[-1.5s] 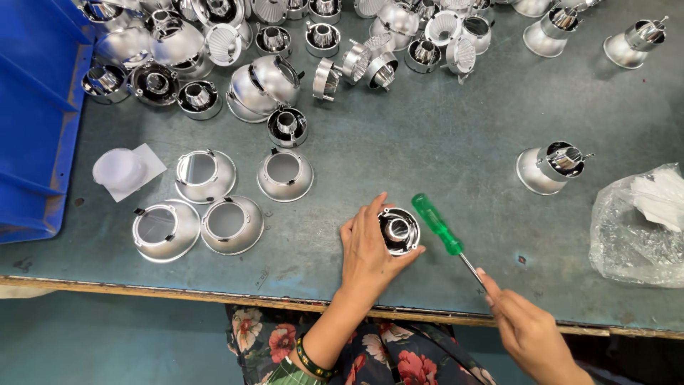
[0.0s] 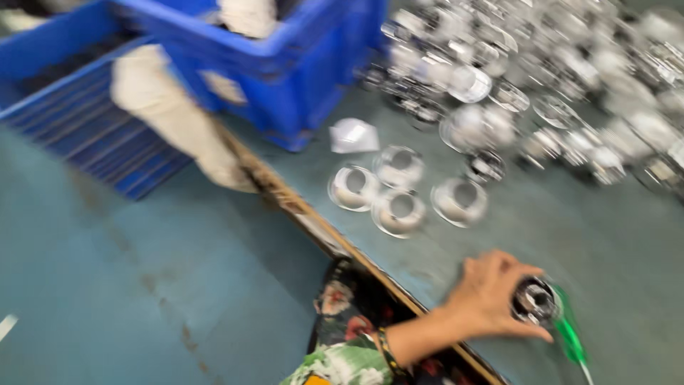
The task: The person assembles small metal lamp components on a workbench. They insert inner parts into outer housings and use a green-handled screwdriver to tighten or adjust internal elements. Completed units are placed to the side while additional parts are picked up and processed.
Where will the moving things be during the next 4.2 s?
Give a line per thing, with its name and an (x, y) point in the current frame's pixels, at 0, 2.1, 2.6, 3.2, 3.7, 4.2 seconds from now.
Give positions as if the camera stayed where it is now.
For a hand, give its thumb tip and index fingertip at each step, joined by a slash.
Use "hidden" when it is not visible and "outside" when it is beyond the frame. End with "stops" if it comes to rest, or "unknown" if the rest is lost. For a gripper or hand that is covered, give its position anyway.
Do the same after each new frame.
assembled silver lamp reflector: (537, 303) (524, 307) (530, 299) (527, 314) (518, 323) (517, 322)
left hand: (544, 342)/(534, 272) (515, 329)/(529, 264) (536, 332)/(528, 259) (530, 352)/(526, 271) (520, 362)/(521, 282) (521, 360)/(523, 284)

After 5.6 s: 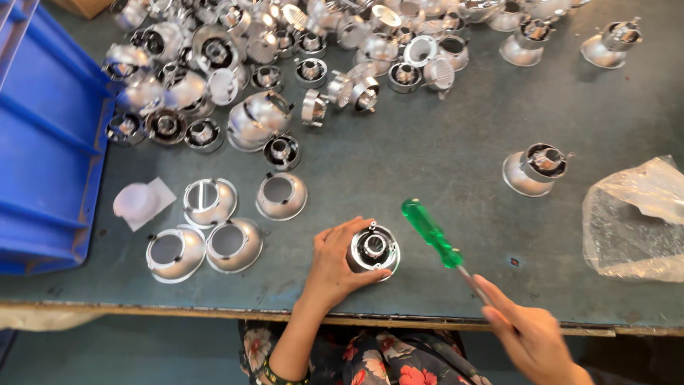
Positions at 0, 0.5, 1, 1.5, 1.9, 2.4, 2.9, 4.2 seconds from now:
green-handled screwdriver: (456, 264) (490, 269) (467, 223) (450, 225) (454, 263) (483, 286) (480, 279) (453, 240)
assembled silver lamp reflector: (374, 251) (378, 250) (378, 258) (370, 255) (375, 260) (380, 262) (381, 263) (376, 271)
left hand: (388, 274)/(370, 222) (392, 275)/(373, 220) (376, 275)/(371, 225) (371, 280)/(362, 224) (394, 288)/(360, 222) (396, 290)/(366, 229) (397, 289)/(369, 230) (394, 291)/(370, 237)
right hand: (489, 313)/(485, 278) (492, 303)/(483, 278) (478, 276)/(477, 244) (461, 276)/(458, 246) (489, 318)/(483, 278) (506, 328)/(497, 294) (498, 327)/(490, 291) (471, 288)/(466, 258)

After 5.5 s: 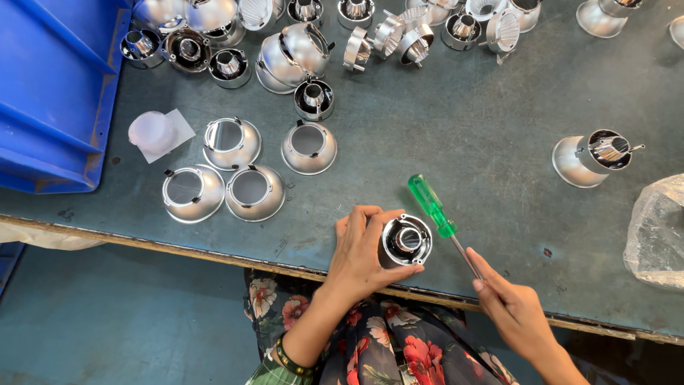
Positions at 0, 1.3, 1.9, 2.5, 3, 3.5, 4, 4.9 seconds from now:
green-handled screwdriver: (450, 234) (460, 258) (461, 251) (447, 260) (528, 283) (468, 285) (481, 250) (400, 211)
assembled silver lamp reflector: (406, 242) (402, 243) (395, 224) (388, 220) (397, 225) (397, 226) (391, 229) (381, 249)
left hand: (418, 271)/(396, 211) (400, 278)/(408, 203) (404, 246)/(390, 192) (402, 243)/(374, 184) (428, 254)/(390, 195) (425, 254)/(387, 199) (414, 249)/(385, 197) (377, 254)/(377, 205)
right hand: (479, 288)/(477, 252) (482, 313)/(480, 276) (481, 307)/(478, 272) (474, 314)/(467, 277) (497, 327)/(500, 292) (494, 336)/(496, 301) (493, 306)/(494, 271) (445, 268)/(447, 232)

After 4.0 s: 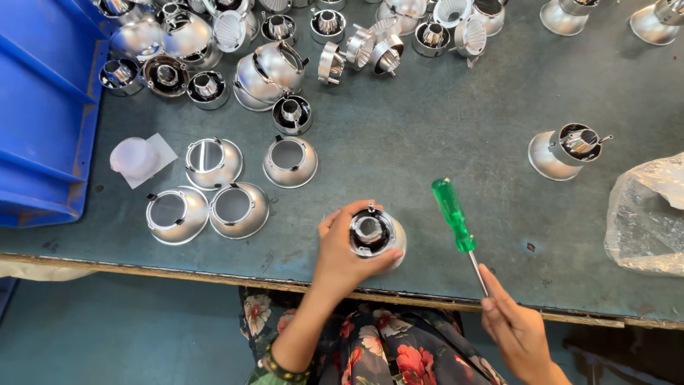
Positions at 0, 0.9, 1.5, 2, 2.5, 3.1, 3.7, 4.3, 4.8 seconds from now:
green-handled screwdriver: (469, 249) (387, 217) (386, 221) (451, 241) (422, 242) (430, 240) (427, 239) (418, 242) (480, 252)
assembled silver lamp reflector: (376, 235) (367, 256) (349, 233) (363, 234) (363, 234) (360, 241) (355, 230) (369, 227) (375, 228)
left hand: (400, 254)/(369, 204) (363, 261)/(361, 213) (379, 254)/(340, 203) (386, 253)/(348, 208) (384, 250)/(346, 208) (367, 264)/(354, 196) (368, 243)/(344, 197) (399, 246)/(355, 197) (410, 252)/(359, 202)
right hand: (486, 304)/(484, 269) (434, 269)/(433, 234) (427, 263)/(428, 242) (474, 297)/(470, 269) (461, 302)/(453, 276) (465, 298)/(459, 265) (463, 297)/(455, 265) (460, 302)/(453, 270) (491, 313)/(492, 287)

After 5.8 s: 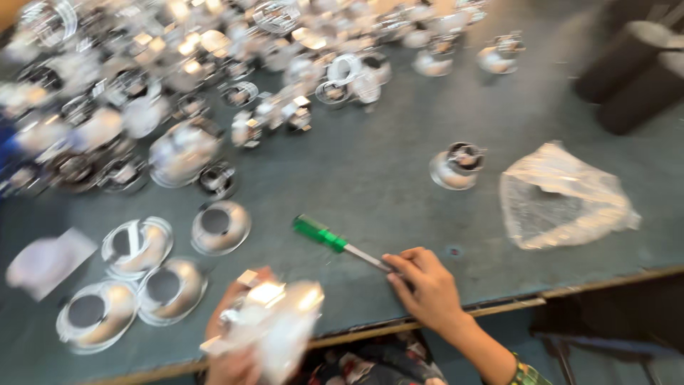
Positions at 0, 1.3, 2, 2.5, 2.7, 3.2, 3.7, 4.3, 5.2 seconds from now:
green-handled screwdriver: (345, 246) (344, 246) (344, 246) (344, 246) (344, 246) (344, 246) (344, 246) (345, 241) (415, 191)
assembled silver lamp reflector: (273, 321) (353, 289) (489, 301) (434, 219) (448, 195) (459, 177) stops
silver dome housing: (220, 227) (220, 227) (220, 227) (220, 227) (220, 227) (220, 227) (220, 227) (334, 265) (344, 267)
left hand: (303, 321)/(270, 265) (366, 323)/(326, 258) (323, 287)/(306, 260) (322, 294)/(310, 273) (322, 295)/(313, 275) (328, 288)/(319, 270) (246, 230)/(200, 192) (345, 274)/(315, 227) (361, 289)/(327, 229)
right hand: (392, 276)/(388, 256) (400, 276)/(402, 253) (450, 305)/(456, 219) (431, 221)/(452, 185) (446, 196)/(470, 166) (450, 182)/(484, 149) (383, 271)/(383, 246) (390, 253)/(394, 233) (429, 228)/(415, 230)

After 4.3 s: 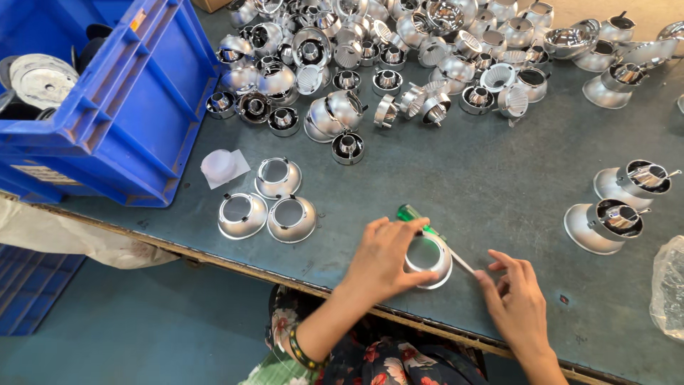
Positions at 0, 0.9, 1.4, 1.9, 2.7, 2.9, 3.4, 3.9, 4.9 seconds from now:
green-handled screwdriver: (442, 243) (539, 222) (535, 221) (531, 223) (465, 221) (466, 222) (454, 228) (453, 231) (450, 233)
silver dome housing: (426, 260) (430, 268) (423, 267) (423, 267) (423, 267) (420, 272) (423, 273) (424, 274) (432, 281)
chrome inner reflector insert: (347, 148) (347, 148) (348, 147) (355, 157) (400, 248) (419, 258) (429, 259) (429, 261) (434, 268)
left hand: (433, 273)/(420, 218) (443, 294)/(431, 225) (359, 166)/(336, 132) (370, 171)/(350, 147) (397, 252)/(396, 234) (427, 282)/(409, 237) (440, 291)/(424, 231) (444, 298)/(429, 234) (453, 291)/(435, 244)
right hand: (483, 275)/(494, 257) (537, 267)/(519, 263) (519, 266)/(513, 259) (505, 270)/(505, 258) (447, 273)/(455, 257) (443, 281)/(453, 257) (440, 292)/(449, 264) (439, 295)/(449, 268) (454, 305)/(455, 269)

